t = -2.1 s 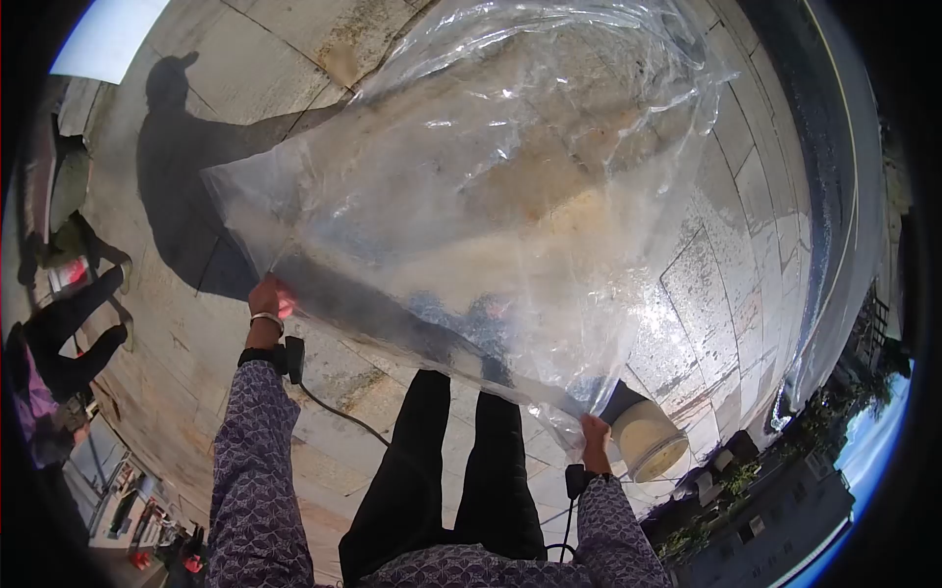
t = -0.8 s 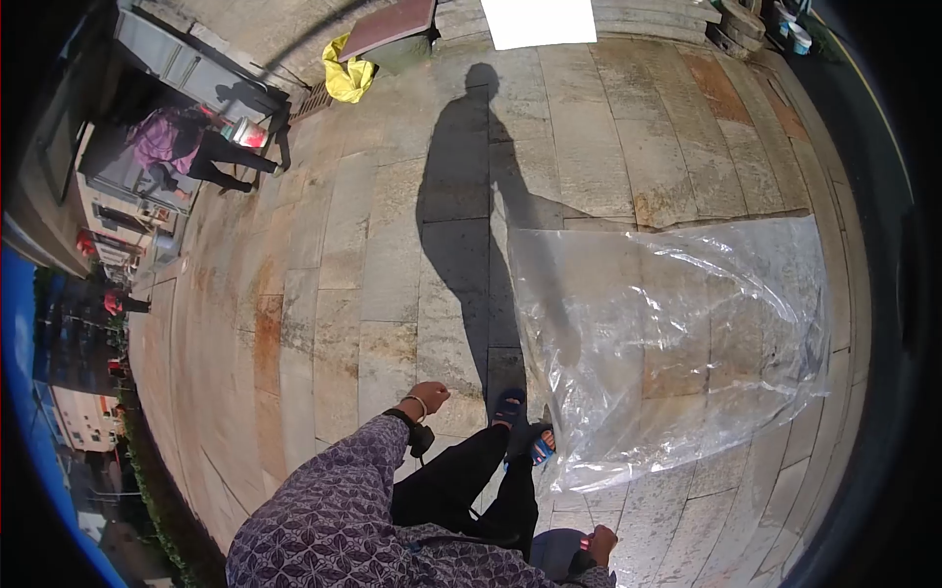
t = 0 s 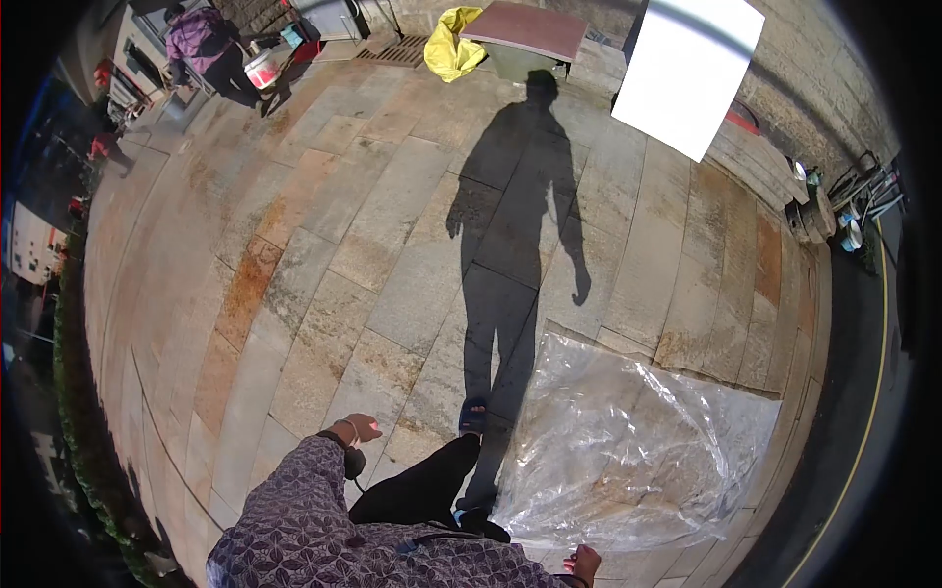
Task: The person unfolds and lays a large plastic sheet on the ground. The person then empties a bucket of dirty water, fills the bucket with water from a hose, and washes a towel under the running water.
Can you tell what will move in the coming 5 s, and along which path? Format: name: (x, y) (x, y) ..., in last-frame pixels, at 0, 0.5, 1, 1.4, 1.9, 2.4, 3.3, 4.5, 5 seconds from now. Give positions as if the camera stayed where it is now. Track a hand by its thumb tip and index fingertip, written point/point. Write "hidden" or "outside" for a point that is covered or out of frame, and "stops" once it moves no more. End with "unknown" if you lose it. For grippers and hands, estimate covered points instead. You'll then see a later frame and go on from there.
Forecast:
left hand: (380, 428)/(373, 428) (345, 332)/(347, 335) (350, 288)/(349, 293) (365, 221)/(365, 232) (345, 108)/(346, 115) (321, 111)/(325, 117) (237, 101)/(240, 105) (175, 128)/(178, 130) (149, 133)/(151, 135)
right hand: (580, 544)/(579, 542) (581, 427)/(579, 428) (615, 247)/(616, 254) (607, 185)/(606, 191) (516, 89)/(519, 94) (444, 29)/(444, 30) (311, 36)/(312, 36) (206, 72)/(208, 73) (199, 91)/(201, 91)

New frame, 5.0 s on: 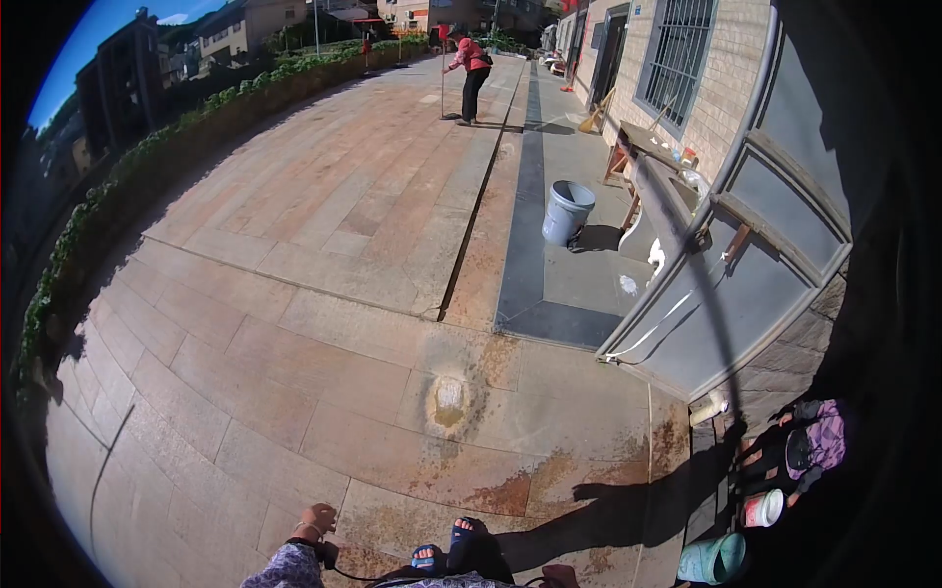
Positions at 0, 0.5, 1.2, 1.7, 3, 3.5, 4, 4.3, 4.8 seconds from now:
left hand: (335, 508)/(336, 510) (369, 405)/(369, 411) (360, 314)/(359, 321) (370, 349)/(368, 357) (445, 275)/(437, 281) (489, 229)/(486, 235) (484, 243)/(479, 249) (493, 242)/(489, 247) (498, 253)/(494, 258)
right hand: (539, 576)/(540, 571) (590, 262)/(597, 250) (565, 88)/(569, 75) (568, 98)/(572, 87) (597, 302)/(598, 309) (608, 297)/(608, 306) (595, 327)/(592, 334) (595, 350)/(592, 359) (597, 357)/(597, 368)

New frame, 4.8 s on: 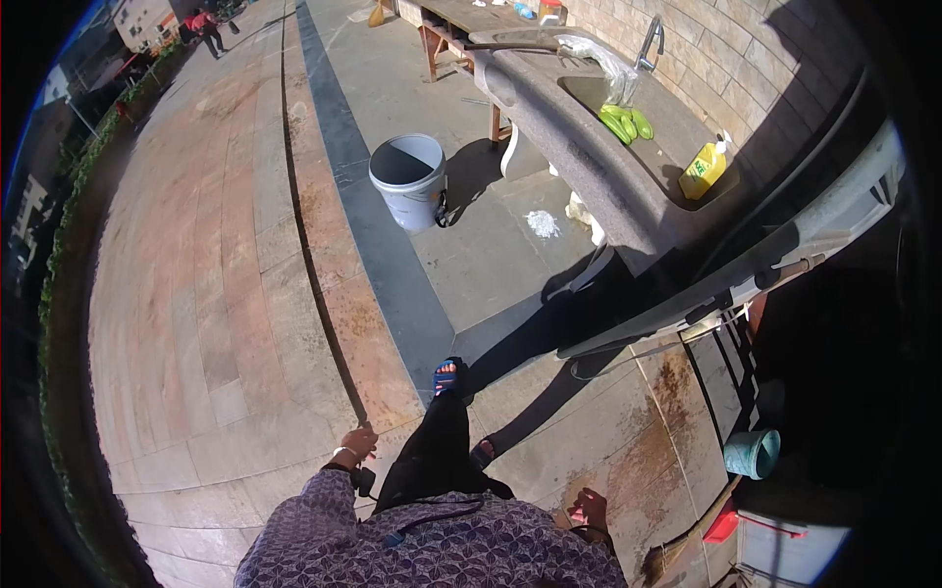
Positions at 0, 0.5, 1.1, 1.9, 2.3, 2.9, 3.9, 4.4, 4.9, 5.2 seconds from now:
left hand: (378, 434)/(377, 433) (407, 416)/(406, 417) (462, 382)/(458, 380) (558, 371)/(549, 370) (667, 397)/(660, 396) (770, 327)/(763, 328) (800, 329)/(795, 328) (808, 331)/(804, 330) (809, 389)/(808, 389) (810, 429)/(810, 429)
right hand: (580, 490)/(583, 485) (586, 508)/(588, 504) (581, 524)/(581, 523) (653, 518)/(647, 518) (728, 500)/(722, 502) (765, 451)/(758, 455) (796, 432)/(791, 436) (802, 418)/(798, 422) (814, 486)/(812, 495) (814, 497)/(813, 505)

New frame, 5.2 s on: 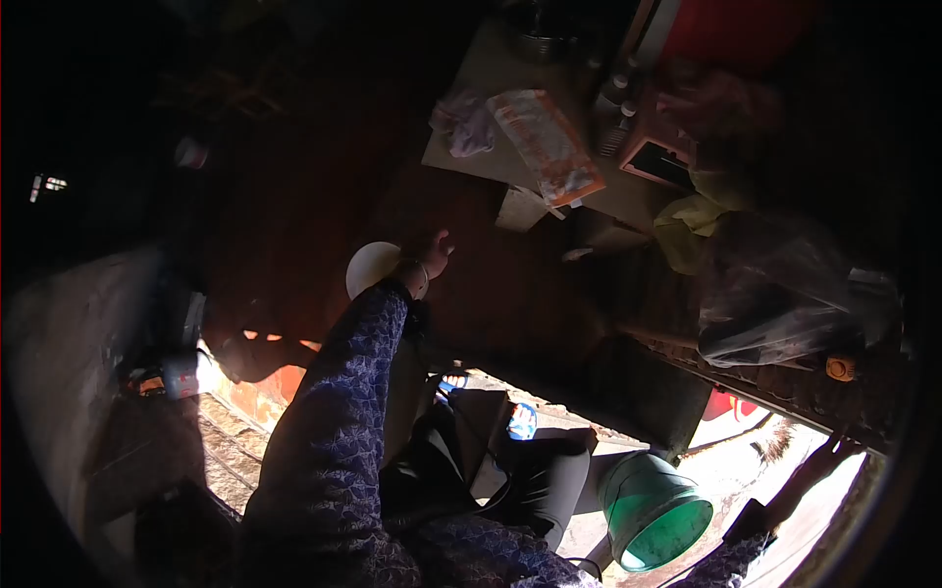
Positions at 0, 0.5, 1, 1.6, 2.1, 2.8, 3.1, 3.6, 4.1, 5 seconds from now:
green plastic bucket: (653, 512) (653, 512) (653, 512) (653, 512) (653, 512) (653, 512) (653, 512) (672, 523) (669, 578) (810, 503)
pale pink towel: (464, 122) (476, 126) (567, 340) (618, 562) outside outside outside outside outside hidden
left hand: (451, 242)/(445, 232) (478, 164)/(475, 136) (497, 296)/(506, 296) (598, 499)/(597, 489) outside outside (637, 567)/(620, 558) (652, 554)/(646, 546) outside (825, 509)/(810, 514)
right hand: (851, 421)/(867, 424) (857, 425)/(872, 426) (769, 444)/(781, 436) (553, 530)/(547, 520) outside outside outside outside outside outside

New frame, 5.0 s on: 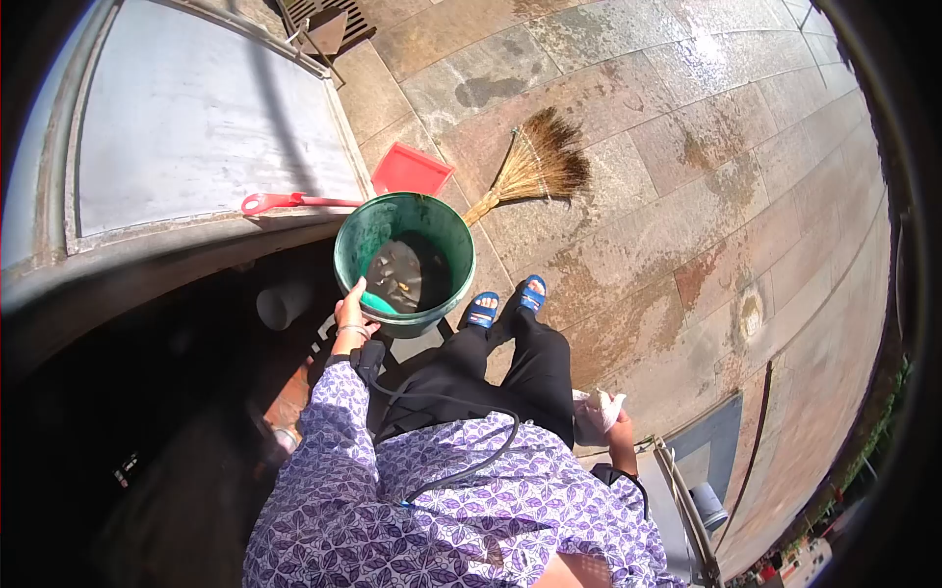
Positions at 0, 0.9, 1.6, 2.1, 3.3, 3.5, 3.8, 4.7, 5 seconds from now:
green plastic bucket: (405, 262) (443, 84) outside outside outside outside outside hidden hidden
pale pink towel: (595, 415) (725, 71) outside outside outside outside hidden hidden hidden
left hand: (361, 274)/(366, 285) (407, 81)/(413, 106) outside outside outside outside outside unknown
right hand: (599, 406)/(604, 392) (728, 63)/(724, 60) outside outside outside unknown

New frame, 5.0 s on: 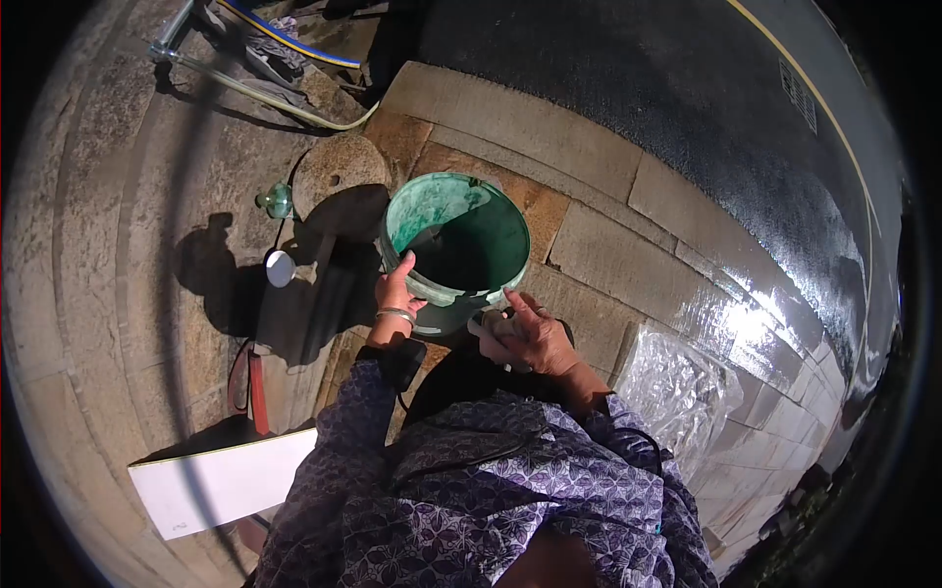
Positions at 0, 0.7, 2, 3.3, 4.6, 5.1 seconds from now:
green plastic bucket: (455, 247) outside outside outside outside outside
pale pink towel: (499, 337) outside outside outside outside outside
left hand: (407, 252)/(405, 264) outside outside outside outside outside
right hand: (510, 336)/(513, 293) outside outside outside outside outside

